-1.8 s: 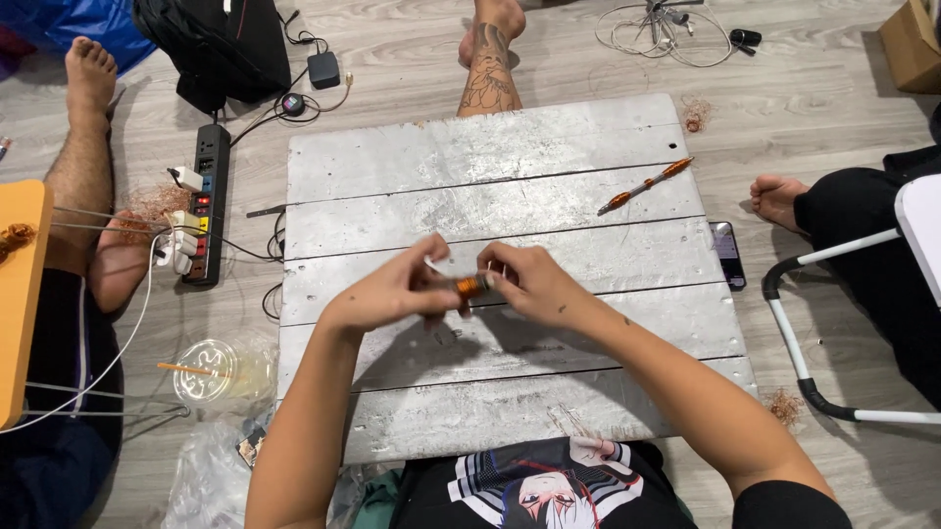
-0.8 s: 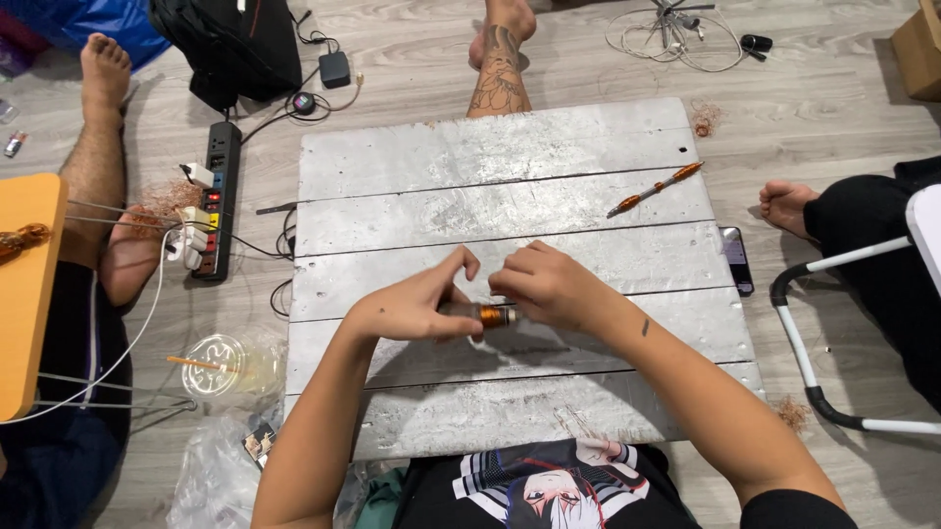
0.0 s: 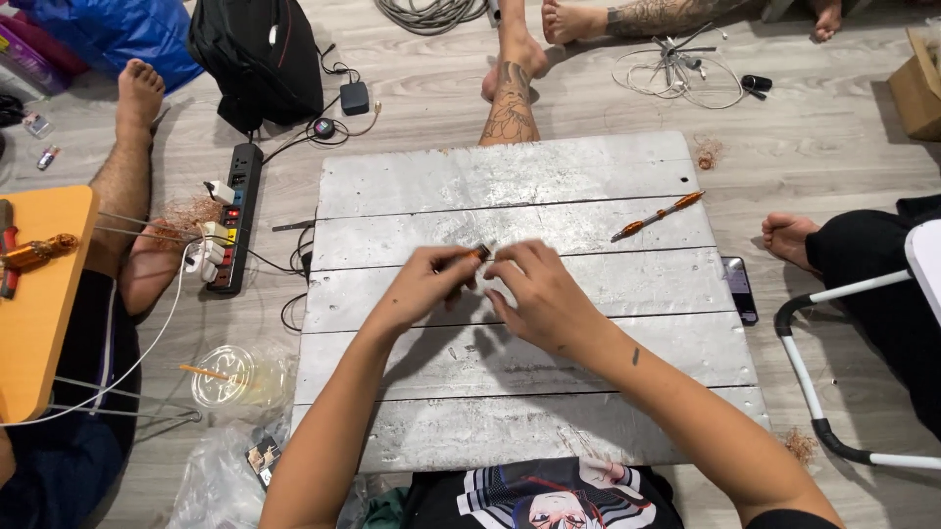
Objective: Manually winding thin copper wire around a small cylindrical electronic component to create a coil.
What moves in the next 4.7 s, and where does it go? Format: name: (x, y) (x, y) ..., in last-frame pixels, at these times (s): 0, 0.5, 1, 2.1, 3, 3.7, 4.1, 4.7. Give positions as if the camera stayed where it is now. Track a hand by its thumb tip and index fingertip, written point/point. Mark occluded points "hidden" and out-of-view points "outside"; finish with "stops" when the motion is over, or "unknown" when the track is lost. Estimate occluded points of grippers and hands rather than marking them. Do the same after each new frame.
dark cylindrical component with copper coil: (462, 264) (440, 240) (433, 242) (436, 254) (452, 269) (445, 266) (447, 266) (458, 267)
left hand: (477, 264)/(486, 266) (445, 233)/(459, 232) (440, 230)/(453, 230) (435, 229)/(455, 235) (451, 249)/(473, 259) (440, 243)/(465, 250) (444, 243)/(468, 250) (460, 247)/(477, 252)
right hand: (492, 288)/(491, 275) (462, 293)/(459, 207) (499, 260)/(492, 261) (517, 240)/(507, 228) (518, 243)/(508, 228) (511, 251)/(501, 243) (510, 261)/(510, 262) (493, 273)/(492, 257)

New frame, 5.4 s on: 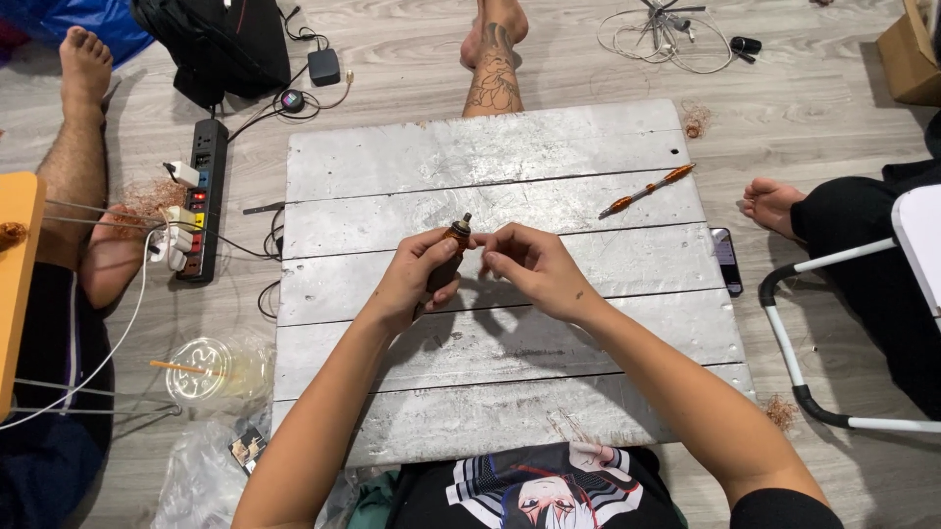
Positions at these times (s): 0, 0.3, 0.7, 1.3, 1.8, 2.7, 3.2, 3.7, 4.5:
dark cylindrical component with copper coil: (447, 259) (448, 257) (422, 244) (392, 224) (396, 225) (401, 226) (396, 226) (405, 228) (419, 234)
left hand: (451, 240)/(470, 244) (448, 235)/(466, 251) (417, 213)/(445, 219) (378, 193)/(402, 195) (382, 193)/(406, 196) (390, 195)/(414, 198) (384, 195)/(409, 198) (395, 197)/(417, 201) (412, 204)/(434, 210)
right hand: (488, 260)/(485, 260) (489, 259)/(481, 255) (495, 262)/(481, 251) (552, 235)/(524, 228) (622, 213)/(619, 237) (619, 295)/(612, 311) (553, 288)/(540, 258) (552, 271)/(605, 186) (650, 226)/(628, 224)

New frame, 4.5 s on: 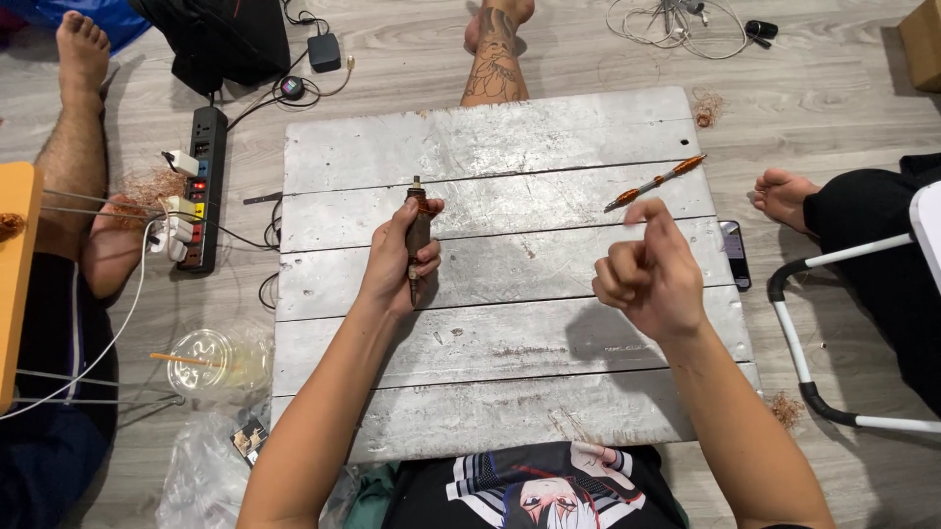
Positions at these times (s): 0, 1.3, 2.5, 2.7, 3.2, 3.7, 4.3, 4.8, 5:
dark cylindrical component with copper coil: (418, 228) (420, 230) (429, 223) (452, 239) (465, 274) (474, 283) (468, 294) (459, 254) (459, 269)
left hand: (410, 197)/(432, 204) (415, 199)/(435, 209) (450, 214)/(460, 211) (471, 238)/(475, 225) (483, 289)/(473, 241) (494, 302)/(475, 261) (468, 310)/(459, 261) (464, 259)/(437, 223) (462, 284)/(443, 234)
right hand: (657, 221)/(634, 219) (590, 268)/(632, 204) (535, 274)/(530, 243) (492, 260)/(493, 243) (499, 267)/(507, 274) (500, 280)/(502, 274) (498, 277)/(500, 275) (499, 276)/(498, 273) (499, 269)/(498, 268)

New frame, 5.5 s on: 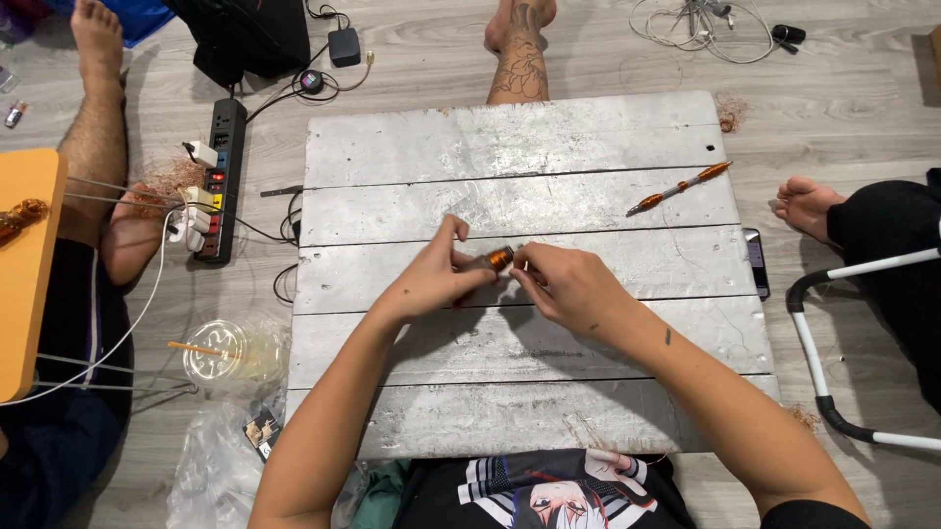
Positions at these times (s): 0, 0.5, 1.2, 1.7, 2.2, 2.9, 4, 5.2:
dark cylindrical component with copper coil: (485, 264) (479, 258) (474, 257) (476, 262) (480, 258) (481, 262) (465, 250) (475, 248)
left hand: (495, 276)/(470, 239) (481, 262)/(460, 229) (477, 262)/(458, 233) (481, 266)/(463, 235) (484, 263)/(464, 234) (487, 269)/(469, 237) (478, 257)/(487, 238) (496, 265)/(489, 240)
right hand: (520, 273)/(520, 269) (520, 272)/(517, 268) (527, 262)/(529, 256) (527, 268)/(526, 262) (525, 272)/(529, 267) (522, 278)/(526, 273) (536, 248)/(535, 244) (516, 284)/(510, 284)

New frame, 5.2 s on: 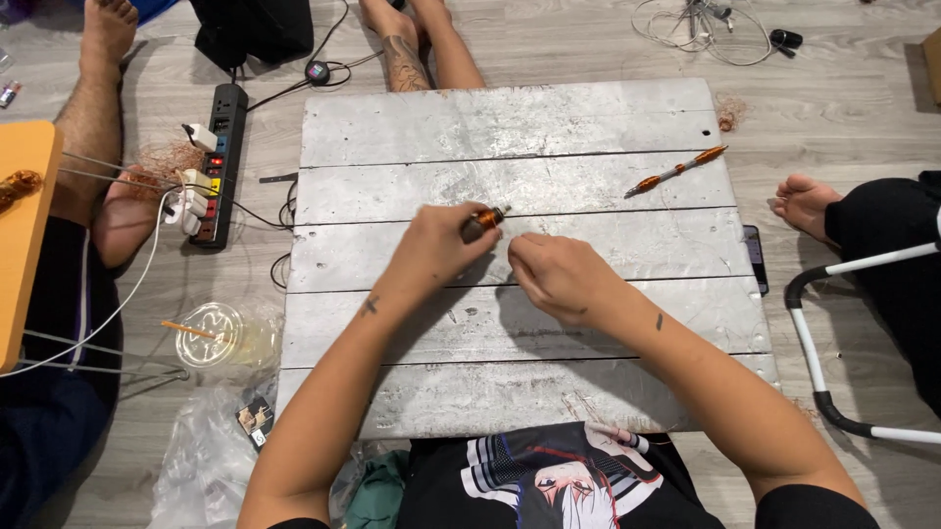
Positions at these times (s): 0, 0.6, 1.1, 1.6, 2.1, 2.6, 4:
dark cylindrical component with copper coil: (478, 223) (473, 233) (473, 232) (475, 234) (476, 234) (478, 234) (488, 255)
left hand: (498, 240)/(492, 216) (486, 249)/(485, 227) (488, 245)/(485, 227) (491, 248)/(487, 231) (489, 249)/(487, 232) (492, 251)/(488, 233) (492, 275)/(490, 236)

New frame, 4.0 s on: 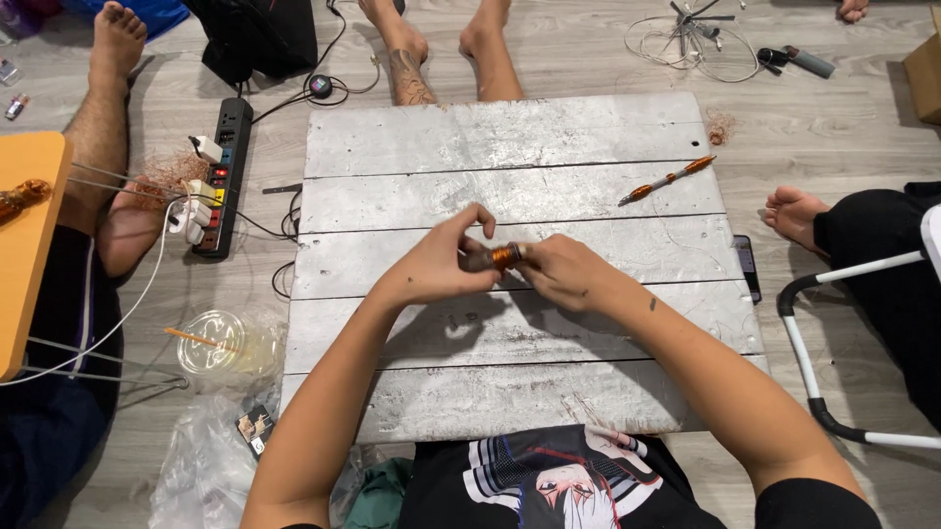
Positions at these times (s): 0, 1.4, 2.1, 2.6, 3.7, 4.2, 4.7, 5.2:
dark cylindrical component with copper coil: (490, 259) (489, 266) (499, 234) (496, 248) (513, 263) (490, 237) (500, 265) (491, 246)
left hand: (493, 278)/(491, 241) (512, 267)/(503, 249) (509, 232)/(498, 220) (526, 252)/(500, 248) (522, 288)/(519, 248) (511, 257)/(491, 228) (512, 284)/(502, 246) (513, 256)/(499, 234)
right hand: (522, 270)/(522, 274) (522, 253)/(529, 252) (542, 241)/(544, 239) (546, 225)/(547, 218) (543, 246)/(542, 248) (534, 250)/(536, 250) (536, 248)/(533, 248) (532, 239)/(530, 238)

